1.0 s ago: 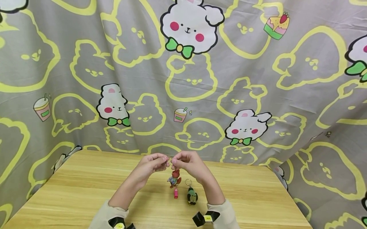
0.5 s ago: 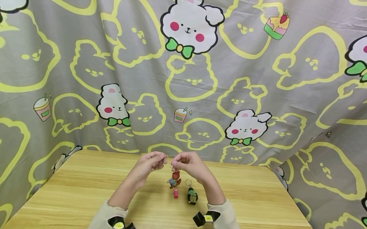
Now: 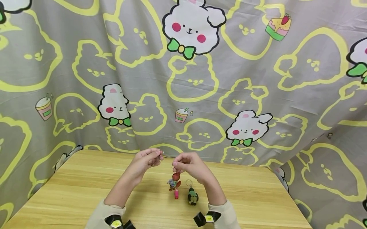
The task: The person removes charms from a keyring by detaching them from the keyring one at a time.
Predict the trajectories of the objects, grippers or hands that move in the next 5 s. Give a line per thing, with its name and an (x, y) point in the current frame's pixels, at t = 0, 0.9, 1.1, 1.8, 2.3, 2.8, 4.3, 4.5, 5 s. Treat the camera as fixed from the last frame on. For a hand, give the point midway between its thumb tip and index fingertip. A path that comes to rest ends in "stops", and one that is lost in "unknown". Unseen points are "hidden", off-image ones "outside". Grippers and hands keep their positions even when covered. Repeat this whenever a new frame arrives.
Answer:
silver key on a small ring: (161, 157) (158, 168) (157, 170) (157, 177) (156, 185) (156, 188) (154, 183) stops
orange fox figure charm: (175, 181) (178, 180) (178, 181) (173, 192) (168, 200) (168, 199) (166, 193) stops
left hand: (161, 154) (161, 161) (160, 163) (161, 171) (159, 180) (159, 182) (155, 179) stops
right hand: (173, 166) (177, 164) (177, 165) (172, 176) (166, 186) (165, 186) (163, 175) stops

